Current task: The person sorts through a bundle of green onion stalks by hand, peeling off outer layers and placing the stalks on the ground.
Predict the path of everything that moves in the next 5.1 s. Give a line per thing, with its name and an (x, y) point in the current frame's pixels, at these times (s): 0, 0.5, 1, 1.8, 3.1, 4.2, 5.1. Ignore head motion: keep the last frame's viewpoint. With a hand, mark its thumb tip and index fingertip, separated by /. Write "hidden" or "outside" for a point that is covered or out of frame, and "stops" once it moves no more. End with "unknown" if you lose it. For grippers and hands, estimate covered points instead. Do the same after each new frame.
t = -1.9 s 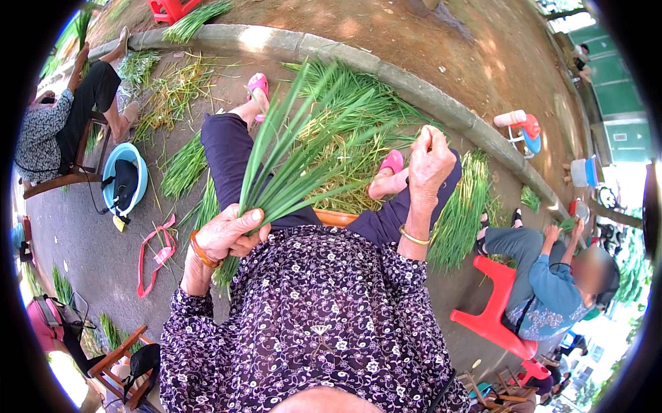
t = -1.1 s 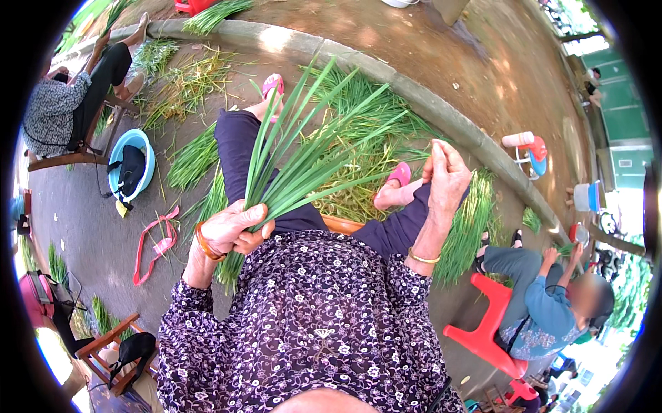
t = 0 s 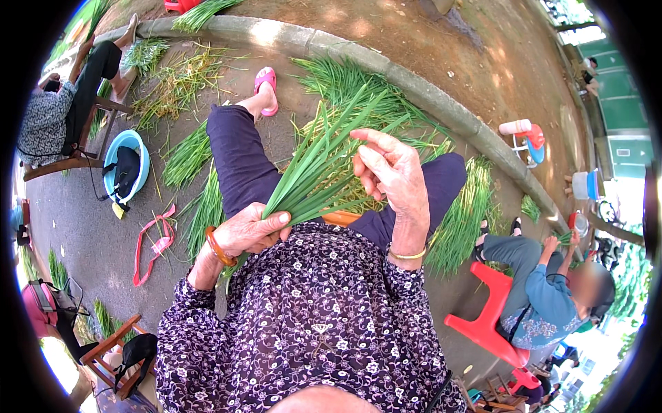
bundle of trimmed green onion stalks: (300, 186) (303, 185) (301, 185) (266, 171) (266, 175) (290, 185) (287, 183)
left hand: (288, 215)/(283, 237) (290, 215)/(283, 238) (287, 215)/(281, 238) (246, 193)/(253, 223) (250, 205)/(255, 229) (266, 215)/(266, 241) (265, 212)/(266, 236)
right hand: (365, 150)/(355, 134) (367, 148)/(358, 147) (362, 155)/(357, 150) (434, 134)/(435, 130) (433, 135)/(431, 124) (368, 143)/(359, 132) (364, 142)/(363, 139)

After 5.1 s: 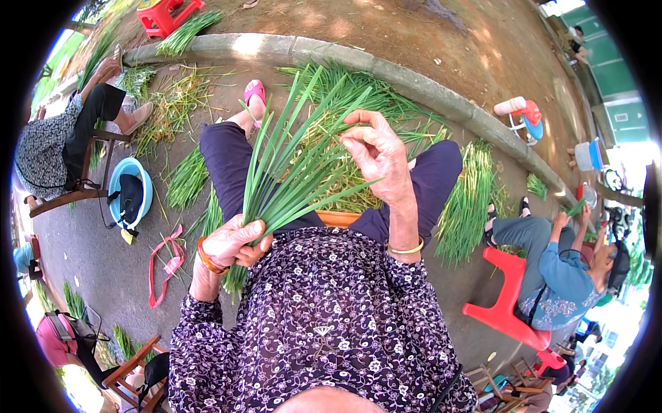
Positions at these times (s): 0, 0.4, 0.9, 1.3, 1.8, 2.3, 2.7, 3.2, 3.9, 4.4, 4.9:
bundle of trimmed green onion stalks: (277, 192) (295, 174) (269, 178) (266, 183) (260, 182) (244, 167) (236, 163) (256, 219) (233, 198) (153, 224) (184, 241)
left hand: (259, 222)/(264, 246) (270, 220)/(266, 222) (218, 214)/(219, 183) (212, 208)/(213, 174) (211, 205)/(214, 168) (209, 202)/(210, 172) (220, 196)/(218, 187) (264, 238)/(254, 251) (225, 233)/(225, 242) (122, 211)/(131, 207) (162, 248)/(167, 244)
right hand: (347, 142)/(346, 139) (371, 128)/(370, 126) (408, 121)/(406, 120) (417, 126)/(412, 113) (448, 141)/(440, 129) (433, 149)/(424, 142) (358, 180)/(353, 173) (271, 212)/(246, 191) (386, 125)/(380, 118) (405, 130)/(402, 132) (417, 142)/(415, 144)

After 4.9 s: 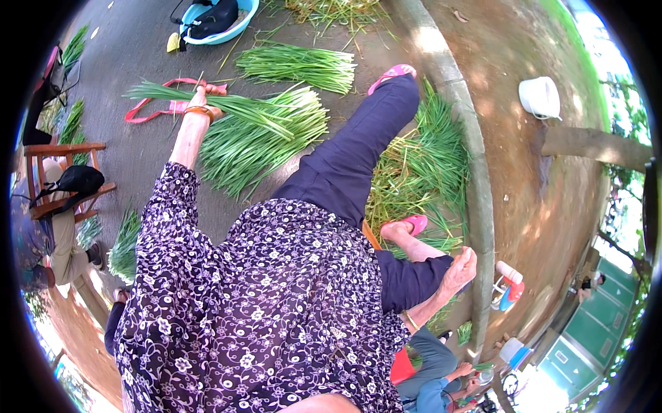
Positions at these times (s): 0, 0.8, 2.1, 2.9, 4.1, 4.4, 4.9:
bundle of trimmed green onion stalks: (222, 103) (232, 120) hidden hidden hidden hidden hidden
left hand: (197, 86)/(207, 88) (227, 107)/(237, 106) (250, 151)/(260, 160) (253, 151)/(257, 165) (580, 194)/(591, 175) (577, 187)/(587, 172) (417, 128)/(416, 128)
right hand: (469, 250)/(464, 248) (448, 253)/(442, 255) (441, 252)/(438, 254) (438, 250)/(436, 250) (437, 255)/(435, 254) (437, 255)/(437, 252) (467, 281)/(468, 279)

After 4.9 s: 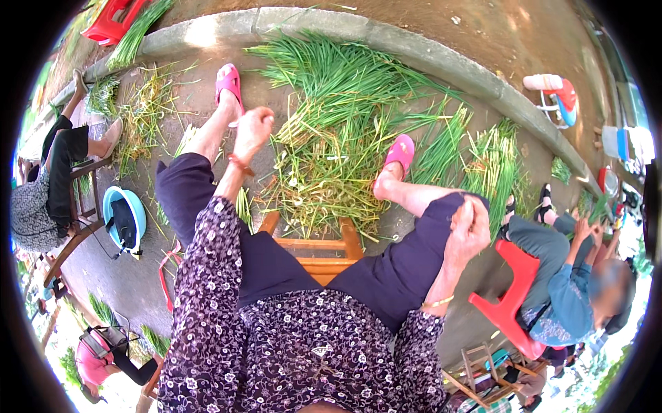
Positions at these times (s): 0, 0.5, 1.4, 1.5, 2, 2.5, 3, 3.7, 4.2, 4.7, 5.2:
left hand: (271, 116)/(273, 115) (287, 138)/(285, 122) (288, 127)/(288, 123) (285, 124)/(286, 122) (297, 129)/(302, 130) (340, 216)/(341, 221) (312, 150)/(317, 143) (309, 157)/(308, 156) (314, 95)/(314, 101) (291, 118)/(290, 119) (294, 142)/(285, 128)
right hand: (469, 204)/(468, 199) (476, 227)/(476, 220) (473, 225)/(472, 223) (472, 226)/(472, 223) (472, 223)/(472, 219) (471, 219)/(470, 214) (469, 220)/(469, 217) (467, 216)/(467, 212) (463, 217)/(463, 213) (462, 217)/(463, 213) (461, 219)/(461, 218)

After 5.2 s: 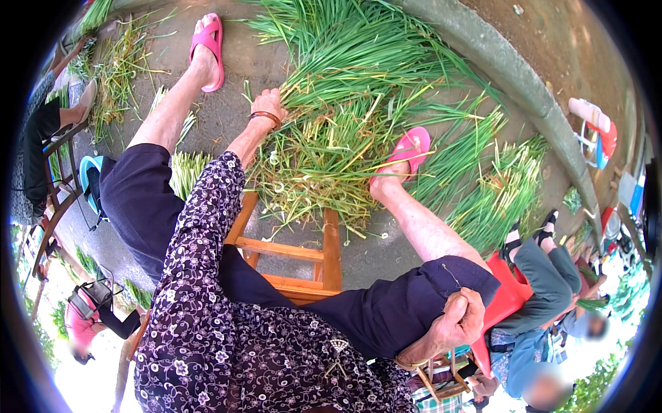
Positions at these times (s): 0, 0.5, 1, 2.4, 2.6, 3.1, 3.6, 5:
bundle of untrimmed green onion stalks: (336, 70) (336, 70) (331, 71) (339, 67) (353, 73) (362, 76) (358, 88) (438, 129)
left hand: (283, 111)/(274, 93) (275, 105)/(274, 101) (278, 103)/(275, 86) (295, 87)/(299, 89) (306, 95)/(309, 93) (326, 112)/(331, 105) (329, 131)/(330, 115) (328, 106)/(325, 127)
right hand: (463, 294)/(463, 288) (459, 291)/(459, 286) (458, 294)/(459, 289) (456, 290)/(457, 285) (455, 290)/(457, 286) (418, 242)/(418, 227) (321, 109)/(327, 112) (413, 150)/(404, 143)

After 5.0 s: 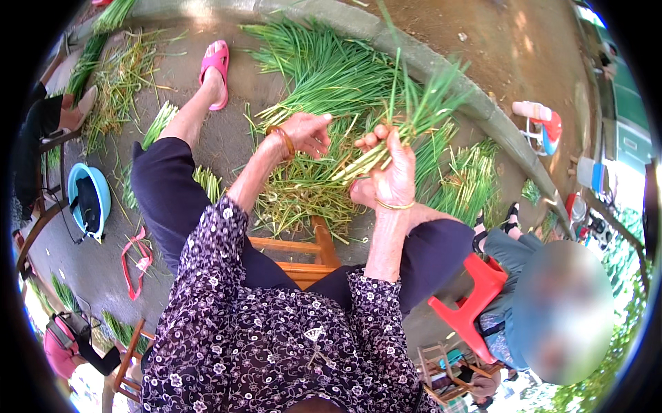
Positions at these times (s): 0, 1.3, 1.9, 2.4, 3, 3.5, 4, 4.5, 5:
bundle of untrimmed green onion stalks: (409, 126) (361, 210) (284, 222) (301, 233) (328, 235) (356, 214) (398, 217) (374, 220) (368, 219)
single green onion stalk with withered leaves: hidden hidden hidden hidden (280, 218) (256, 199) (212, 170) (311, 221) (319, 236)
left hand: (328, 117)/(324, 135) (313, 266)/(307, 243) (291, 219)/(313, 213) (312, 242)/(331, 232) (300, 242)/(313, 233) (259, 216)/(269, 215) (214, 184)/(231, 179) (311, 230)/(321, 214) (326, 249)/(331, 231)
right hand: (398, 132)/(391, 129) (336, 241)/(327, 229) (324, 277)/(315, 240) (310, 290)/(294, 269) (328, 267)/(315, 262) (345, 238)/(337, 239) (380, 232)/(372, 232) (342, 253)/(336, 241) (331, 253)/(333, 239)

